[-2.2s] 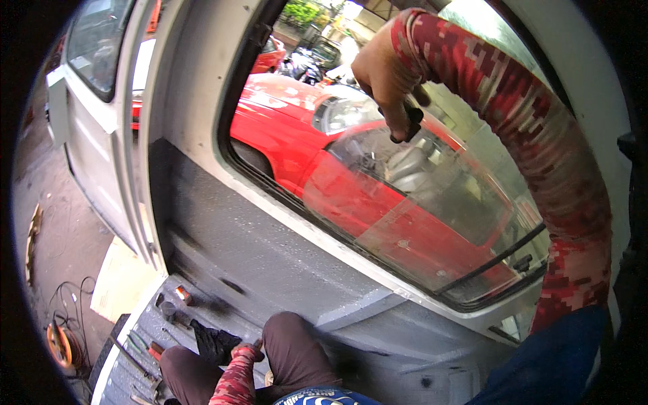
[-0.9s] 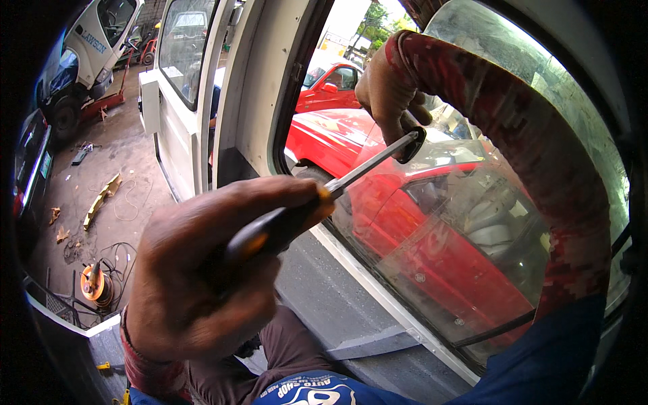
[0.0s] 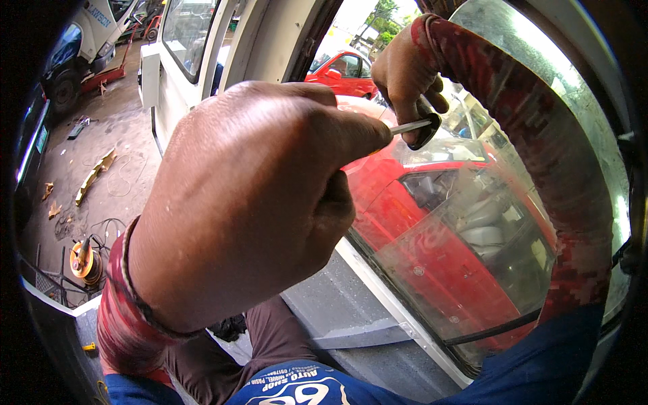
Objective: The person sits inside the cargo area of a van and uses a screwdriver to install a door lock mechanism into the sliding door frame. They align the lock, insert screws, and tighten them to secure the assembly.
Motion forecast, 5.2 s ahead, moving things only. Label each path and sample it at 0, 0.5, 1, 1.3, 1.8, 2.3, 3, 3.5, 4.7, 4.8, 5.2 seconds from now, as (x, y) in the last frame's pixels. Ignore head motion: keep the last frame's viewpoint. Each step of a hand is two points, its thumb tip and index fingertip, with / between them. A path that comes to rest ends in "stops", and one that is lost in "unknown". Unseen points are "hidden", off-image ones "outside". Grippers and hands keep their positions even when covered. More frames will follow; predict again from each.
black and orange screwdriver: (393, 131) (395, 125) (405, 124) (436, 121) (416, 125) (411, 119) (442, 123) (450, 124) (395, 124) (401, 126) (392, 130)
black window latch: (423, 132) (424, 132) (423, 131) (427, 126) (421, 131) (422, 129) (421, 131) (417, 129) (415, 128) (414, 127) (409, 126)
left hand: (311, 163)/(374, 127) (342, 162)/(387, 113) (331, 143)/(324, 123) (373, 146)/(395, 122) (338, 155)/(371, 132) (327, 133)/(343, 120) (415, 133)/(440, 113) (377, 125)/(394, 118) (321, 137)/(325, 122) (333, 139)/(327, 132) (316, 163)/(313, 143)
right hand: (415, 148)/(423, 120) (412, 145)/(418, 121) (410, 144)/(410, 126) (403, 141)/(406, 128) (412, 143)/(411, 124) (396, 141)/(397, 127) (383, 144)/(400, 130) (378, 137)/(393, 125) (386, 133)/(398, 125) (388, 134)/(397, 119) (375, 137)/(391, 124)

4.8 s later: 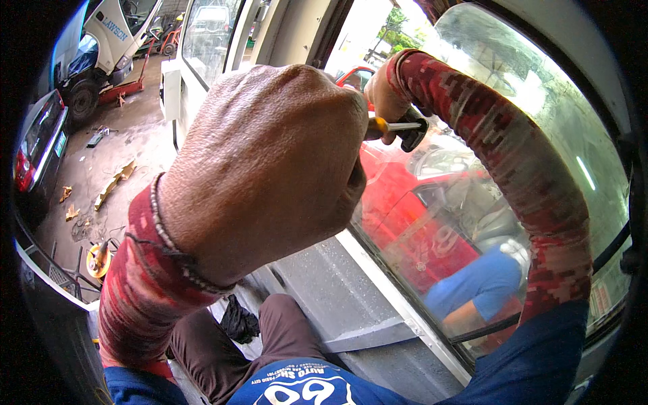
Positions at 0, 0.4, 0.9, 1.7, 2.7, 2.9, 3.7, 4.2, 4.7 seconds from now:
black and orange screwdriver: (379, 127) (374, 130) (375, 130) (400, 126) (374, 127) (402, 117) (373, 128) (370, 132) (383, 128)
left hand: (327, 139)/(323, 134) (316, 158)/(313, 142) (320, 163)/(325, 136) (339, 137)/(365, 112) (341, 152)/(305, 143) (350, 123)/(354, 102) (354, 144)/(336, 128) (362, 143)/(344, 126) (374, 148)/(363, 130)
right hand: (389, 141)/(398, 128) (378, 145)/(394, 133) (382, 144)/(383, 133) (371, 144)/(379, 134) (371, 142)/(386, 137) (375, 146)/(381, 144) (378, 141)/(391, 139) (379, 138)/(390, 132) (380, 129)/(388, 116)

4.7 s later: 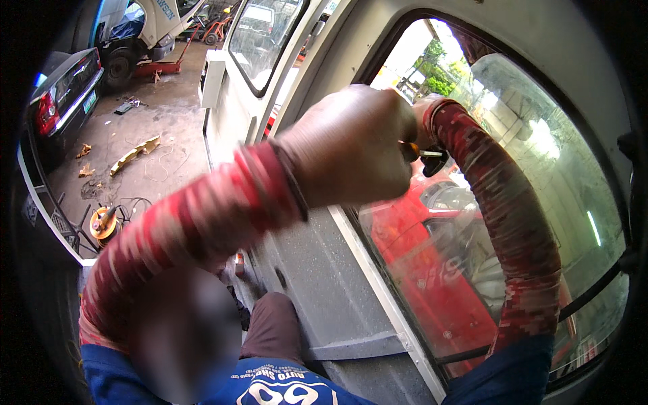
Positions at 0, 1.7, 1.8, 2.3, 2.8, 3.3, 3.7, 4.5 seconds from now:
black and orange screwdriver: (413, 151) (412, 153) (427, 155) (367, 174) (231, 303) (214, 293) stops
sliding glass window pane: (489, 198) (489, 198) (489, 198) (489, 198) (489, 198) (495, 213) (492, 211) (485, 209)
left hand: (404, 165)/(397, 150) (381, 165)/(374, 153) (383, 166)/(387, 149) (339, 192)/(332, 188) (226, 308)/(225, 305) (206, 296)/(207, 298) stops
right hand: (406, 155)/(414, 144) (399, 156)/(411, 148) (399, 151)/(408, 145) (407, 134)/(415, 131) (461, 88)/(461, 76) (442, 182)/(443, 158) (438, 176)/(443, 156) (435, 157)/(444, 175)

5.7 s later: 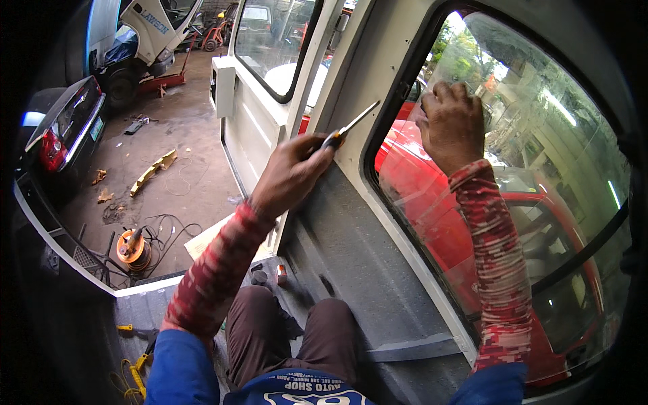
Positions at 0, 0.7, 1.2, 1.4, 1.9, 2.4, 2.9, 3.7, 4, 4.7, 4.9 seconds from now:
black and orange screwdriver: (338, 137) (385, 112) (398, 115) (398, 118) (407, 123) (403, 122) (330, 163) (398, 122) (410, 129) (412, 128) (378, 144)
black window latch: (429, 101) (430, 109) (429, 108) (428, 109) (428, 109) (432, 113) (438, 114) stops
sliding glass window pane: (506, 172) (497, 169) (498, 172) (497, 172) (497, 168) (499, 169) (499, 162) (492, 153) (491, 151) (494, 154) (502, 157)
left hand: (332, 148)/(333, 144) (377, 109)/(379, 125) (398, 119)/(400, 134) (406, 123)/(407, 137) (411, 129)/(411, 141) (404, 126)/(405, 140) (326, 165)/(333, 176) (399, 127)/(404, 148) (416, 134)/(413, 150) (415, 133)/(419, 148) (374, 149)/(376, 171)
right hand: (427, 115)/(430, 99) (434, 124)/(433, 118) (431, 120)/(432, 116) (431, 120)/(432, 114) (430, 121)/(429, 112) (431, 117)/(435, 108) (439, 123)/(442, 134) (432, 110)/(442, 133) (432, 111)/(440, 133) (428, 109)/(438, 133) (433, 111)/(446, 132)

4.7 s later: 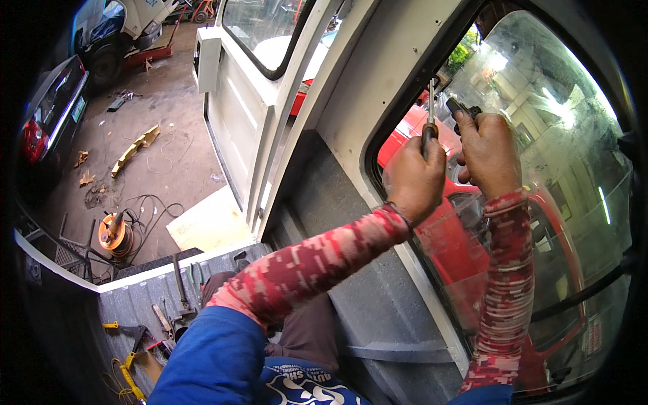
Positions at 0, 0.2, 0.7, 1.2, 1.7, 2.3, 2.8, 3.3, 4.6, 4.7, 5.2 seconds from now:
black and orange screwdriver: (430, 126) (393, 145) (356, 137) (307, 177) (266, 254) (250, 259) (255, 269) (287, 286) (276, 272) (278, 272) (282, 269)
black window latch: (463, 113) (463, 111) (463, 107) (447, 95) stops
sliding glass window pane: (522, 174) (528, 177) (529, 170) (511, 173) (507, 169) (513, 189) stops
left hand: (435, 133)/(435, 150) (389, 151)/(387, 177) (368, 146)/(359, 164) (318, 191)/(313, 201) (273, 269)/(270, 275) (254, 269)/(251, 278) (258, 278)/(257, 285) (291, 297)/(280, 291) (280, 284)/(270, 290) (279, 282)/(270, 289) (291, 283)/(279, 283)
right hand: (456, 108)/(461, 137) (459, 110)/(468, 135) (465, 103)/(465, 134) (429, 117)/(442, 139) (439, 82)/(460, 83) (457, 205)/(473, 208) (556, 361)/(562, 367) (546, 360)/(552, 364) unknown

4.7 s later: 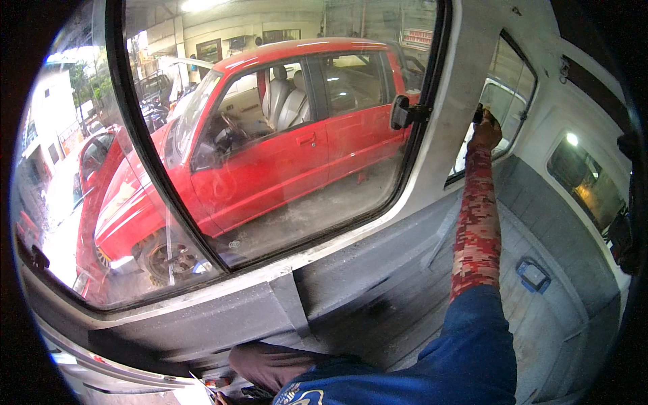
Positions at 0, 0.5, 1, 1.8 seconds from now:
right hand: (486, 109)/(484, 106) (489, 115)/(483, 110) (481, 113)/(481, 111) (487, 92)/(490, 98)

